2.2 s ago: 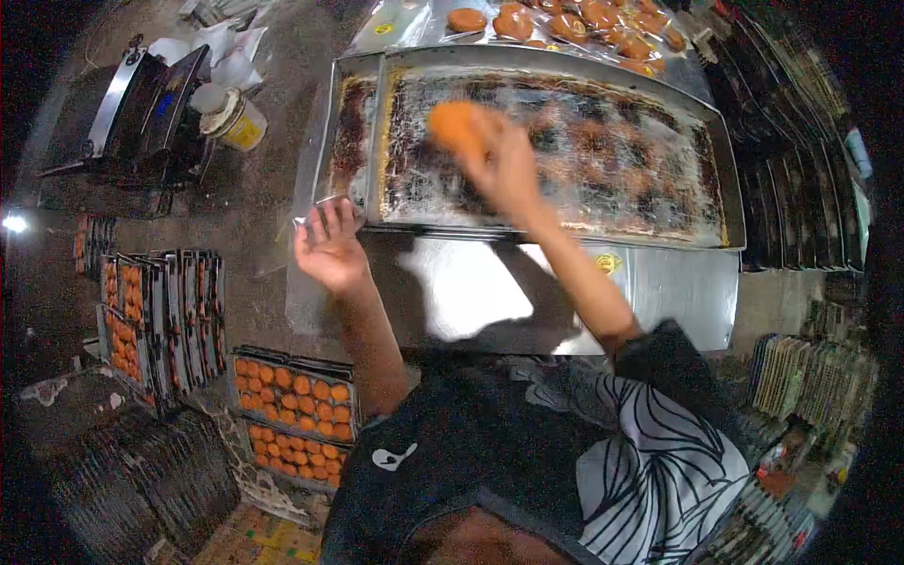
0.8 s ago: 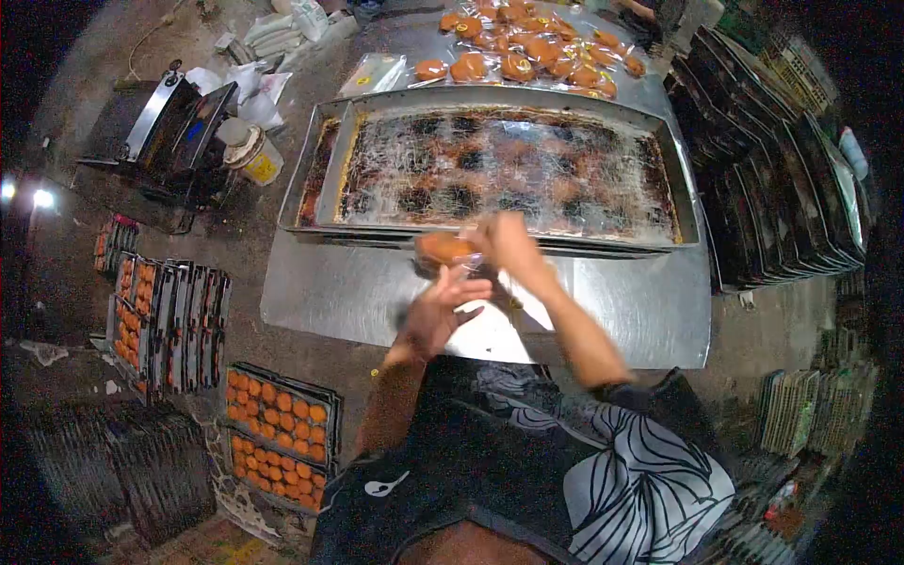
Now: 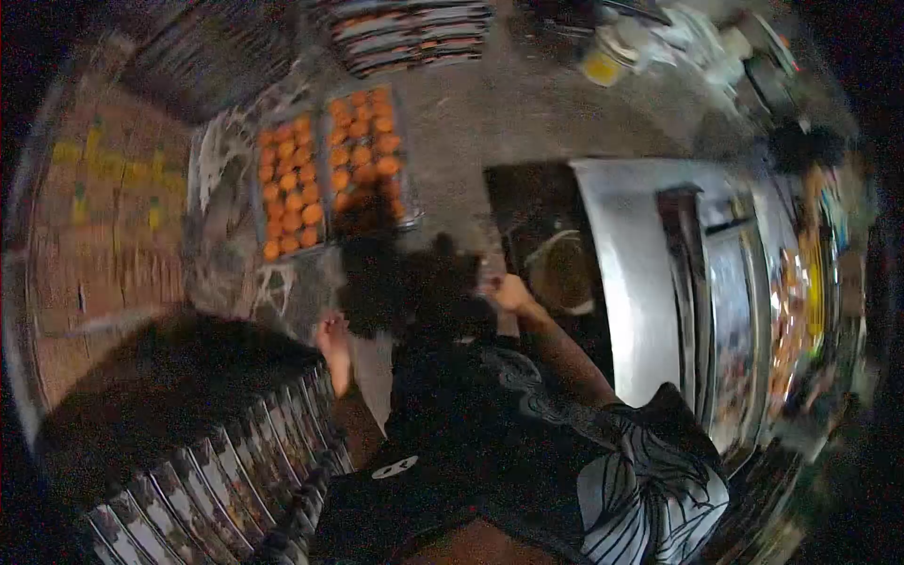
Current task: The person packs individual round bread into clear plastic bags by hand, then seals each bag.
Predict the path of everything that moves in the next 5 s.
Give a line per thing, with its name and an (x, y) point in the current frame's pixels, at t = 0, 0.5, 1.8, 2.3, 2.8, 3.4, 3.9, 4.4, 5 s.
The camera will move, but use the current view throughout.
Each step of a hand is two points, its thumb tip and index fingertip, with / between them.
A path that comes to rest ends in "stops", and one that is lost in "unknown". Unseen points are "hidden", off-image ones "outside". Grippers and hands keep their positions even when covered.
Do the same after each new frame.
metal baking tray of buns: (367, 158) (367, 158) (387, 178) (509, 170) (653, 221) (709, 300) (702, 303) stops
clear plastic bag with yellow label: hidden hidden hidden hidden hidden hidden hidden (655, 397) (675, 412)
left hand: (336, 318)/(333, 309) (335, 267)/(339, 273) (326, 204)/(322, 207) (328, 167)/(322, 168) (526, 70)/(523, 58) (708, 214)/(705, 200) (706, 229)/(708, 212) (625, 419)/(632, 414) (662, 430)/(655, 427)
right hand: (490, 289)/(490, 282) (502, 263)/(503, 256) (440, 164)/(444, 166) (560, 267)/(552, 270) (677, 329)/(670, 329) (708, 326)/(707, 333) (673, 377)/(693, 385) (653, 409)/(651, 423) (652, 432)/(653, 427)

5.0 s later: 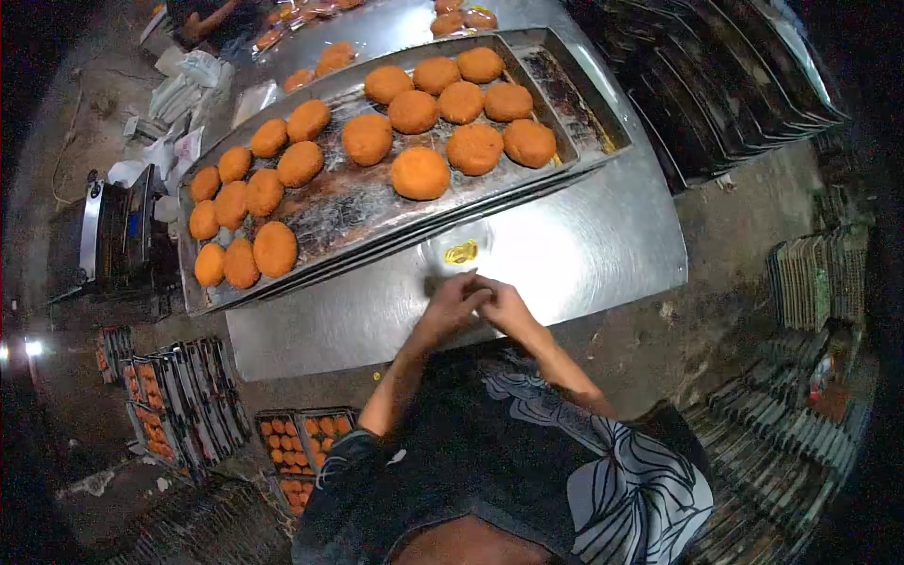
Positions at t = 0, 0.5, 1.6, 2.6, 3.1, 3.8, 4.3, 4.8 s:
round orange bun: (366, 138) (366, 138) (353, 210) (442, 33) hidden hidden hidden hidden
round orange bun: (420, 172) (420, 172) (420, 172) (420, 172) (420, 172) (420, 172) (323, 228) (411, 176)
round orange bun: (274, 249) (274, 249) (274, 249) (274, 249) (274, 249) (274, 249) (274, 249) (365, 247)
clear plastic bag with yellow label: (459, 257) (391, 253) (257, 219) (426, 44) hidden hidden hidden hidden
clear plastic bag with yellow label: hidden hidden hidden hidden (457, 265) (309, 249) (213, 324) (304, 197)
left hand: (480, 285)/(482, 284) (452, 287)/(449, 275) (287, 244)/(297, 211) (468, 318)/(469, 304) (463, 297)/(466, 292) (288, 302)/(290, 291) (200, 342)/(201, 325) (294, 267)/(281, 229)
right hand: (481, 302)/(479, 293) (458, 244)/(443, 226) (336, 270)/(327, 224) (382, 109)/(395, 91) (468, 334)/(467, 321) (302, 277)/(288, 275) (272, 262)/(283, 221) (343, 260)/(368, 196)

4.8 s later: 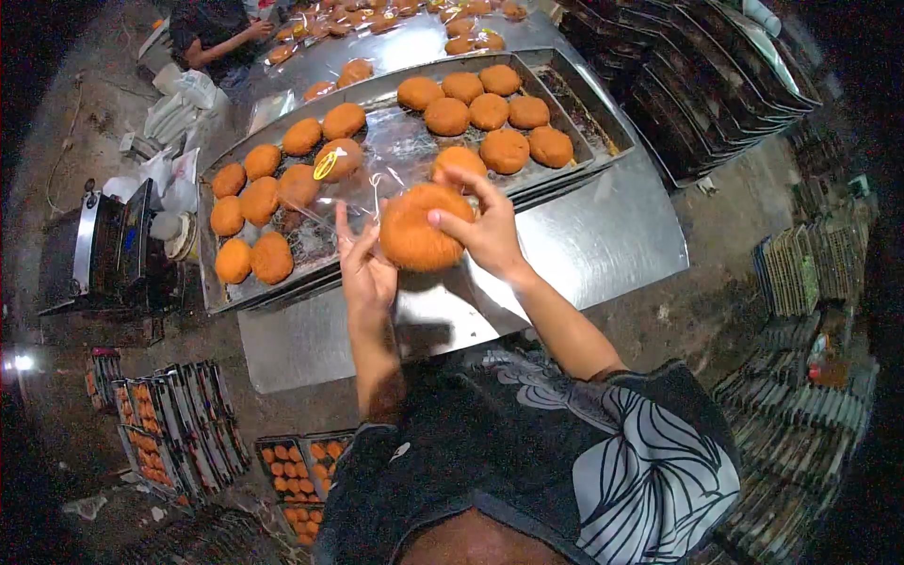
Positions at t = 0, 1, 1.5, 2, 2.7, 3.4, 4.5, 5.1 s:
round orange bun: (458, 165) (458, 165) (458, 165) (458, 165) (458, 165) (382, 217) hidden hidden
round orange bun: (424, 226) (442, 216) (420, 215) outside hidden hidden hidden hidden
clear plastic bag with yellow label: (353, 184) (395, 154) (403, 205) outside hidden hidden hidden hidden
clear plastic bag with yellow label: hidden hidden hidden (490, 252) (488, 186) (324, 220) hidden hidden
left hand: (371, 231)/(347, 200) (425, 231)/(440, 204) (431, 231)/(450, 210) (495, 281)/(497, 275) (514, 242)/(502, 229) (325, 236)/(313, 224) (505, 270)/(506, 268) (519, 257)/(522, 252)
right hand: (431, 219)/(453, 164) (455, 216)/(494, 173) (447, 226)/(457, 191) (495, 281)/(494, 276) (545, 192)/(509, 190) (416, 235)/(394, 190) (510, 292)/(505, 285) (529, 278)/(526, 272)

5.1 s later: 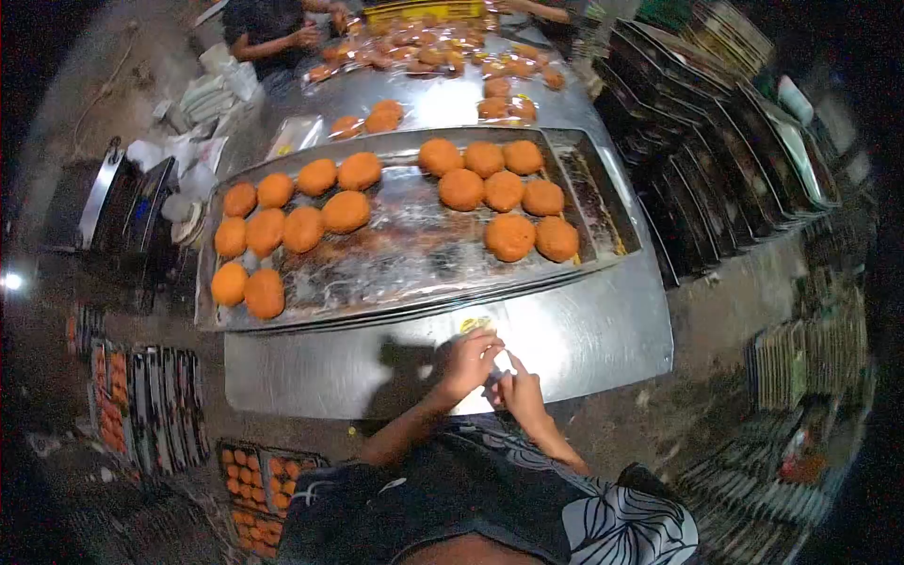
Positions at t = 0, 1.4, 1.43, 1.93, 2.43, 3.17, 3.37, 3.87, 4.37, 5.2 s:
round orange bun: (345, 212) (361, 294) (356, 286) (451, 90) stops
round orange bun: (302, 227) (302, 227) (302, 227) (302, 227) (302, 227) (302, 227) (302, 227) (391, 273) (439, 282) (440, 279)
clear plastic bag with yellow label: (477, 336) (335, 267) (339, 267) (451, 90) stops
clear plastic bag with yellow label: hidden hidden hidden hidden (471, 334) (459, 315) (415, 265) (315, 283) (351, 246) (438, 273)
left hand: (498, 353)/(502, 349) (310, 306)/(326, 275) (324, 308)/(344, 276) (489, 382)/(484, 363) (505, 357)/(499, 354) (493, 353)/(492, 338) (417, 314)/(407, 288) (302, 304)/(294, 289) (403, 290)/(373, 269) (490, 353)/(486, 334)
right hand: (504, 373)/(503, 365) (340, 330)/(346, 272) (345, 322)/(362, 264) (450, 190)/(463, 146) (501, 367)/(500, 358) (504, 321)/(487, 311) (462, 299)/(433, 287) (391, 308)/(380, 268) (441, 327)/(486, 288) (513, 286)/(517, 278)

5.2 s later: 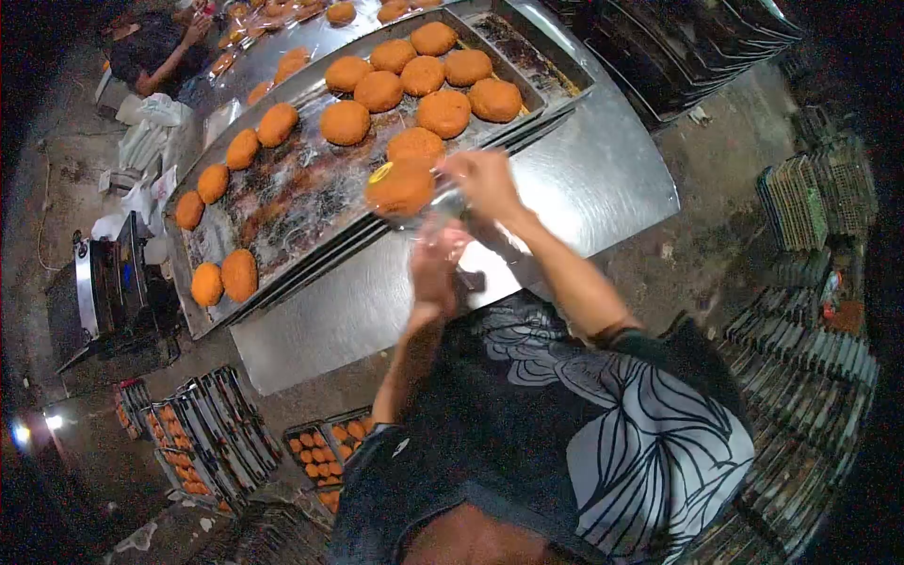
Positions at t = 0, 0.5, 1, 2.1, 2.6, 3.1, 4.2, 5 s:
round orange bun: (400, 188) (333, 12) (333, 12) (333, 12) hidden hidden hidden hidden
round orange bun: (415, 147) (415, 147) (415, 147) (344, 183) (324, 16) stops
round orange bun: (345, 123) (345, 123) (345, 123) (345, 123) (345, 123) (345, 123) (345, 123) (352, 215)
clear plastic bag with yellow label: (400, 184) (333, 12) (333, 12) (333, 12) hidden hidden hidden hidden
clear plastic bag with yellow label: hidden (454, 228) (435, 206) (325, 174) (324, 16) stops
clear plastic bag with yellow label: hidden hidden hidden hidden hidden (433, 228) (321, 188) (283, 204)
left hand: (452, 238)/(445, 220) (480, 232)/(478, 229) (470, 232)/(461, 214) (318, 209)/(333, 179) (262, 242)/(255, 239) (381, 256)/(379, 238) (333, 210)/(339, 201) (303, 218)/(320, 187)
right hand: (439, 156)/(442, 147) (493, 252)/(488, 243) (468, 181)/(447, 177) (338, 220)/(337, 139) (305, 96)/(303, 69) (498, 251)/(496, 234) (378, 169)/(348, 174) (340, 236)/(329, 181)

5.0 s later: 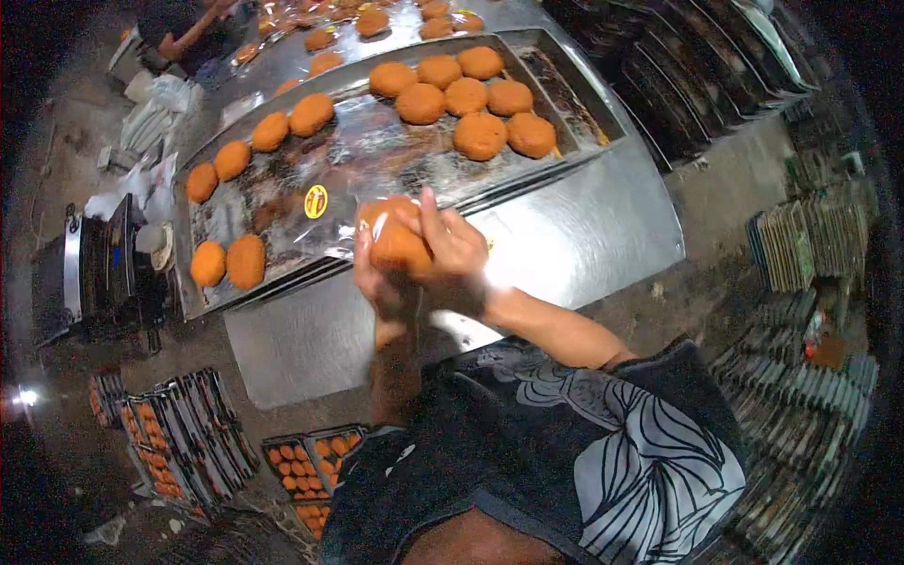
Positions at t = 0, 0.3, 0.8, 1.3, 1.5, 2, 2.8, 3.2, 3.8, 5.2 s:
round orange bun: (394, 234) (429, 197) hidden hidden hidden hidden hidden hidden hidden hidden
round orange bun: (479, 136) (479, 136) (479, 136) (479, 136) (479, 136) (413, 177) (463, 213) outside outside hidden
round orange bun: (421, 105) (421, 105) (421, 105) (421, 105) (421, 105) (421, 105) (421, 105) (421, 105) (421, 105) (426, 194)
clear plastic bag with yellow label: (346, 215) (447, 193) hidden hidden hidden hidden hidden hidden hidden hidden
clear plastic bag with yellow label: hidden hidden (496, 235) (496, 226) (446, 196) (261, 278) (477, 213) outside outside hidden
clear plastic bag with yellow label: hidden hidden hidden hidden hidden hidden hidden (474, 254) (476, 233) (434, 171)
left hand: (361, 233)/(379, 202) (492, 268)/(490, 252) (489, 270)/(491, 267) (515, 264)/(513, 254) (442, 225)/(444, 213) (283, 253)/(286, 244) (486, 262)/(477, 239) (486, 280)/(484, 276) (504, 256)/(502, 253) (446, 205)/(443, 185)
right hand: (402, 257)/(407, 199) (487, 185)/(491, 170) (506, 290)/(499, 285) (525, 227)/(507, 222) (472, 214)/(445, 209) (427, 196)/(422, 163) (459, 144)/(462, 143) (497, 298)/(493, 294) (513, 241)/(498, 237) (462, 234)/(497, 163)

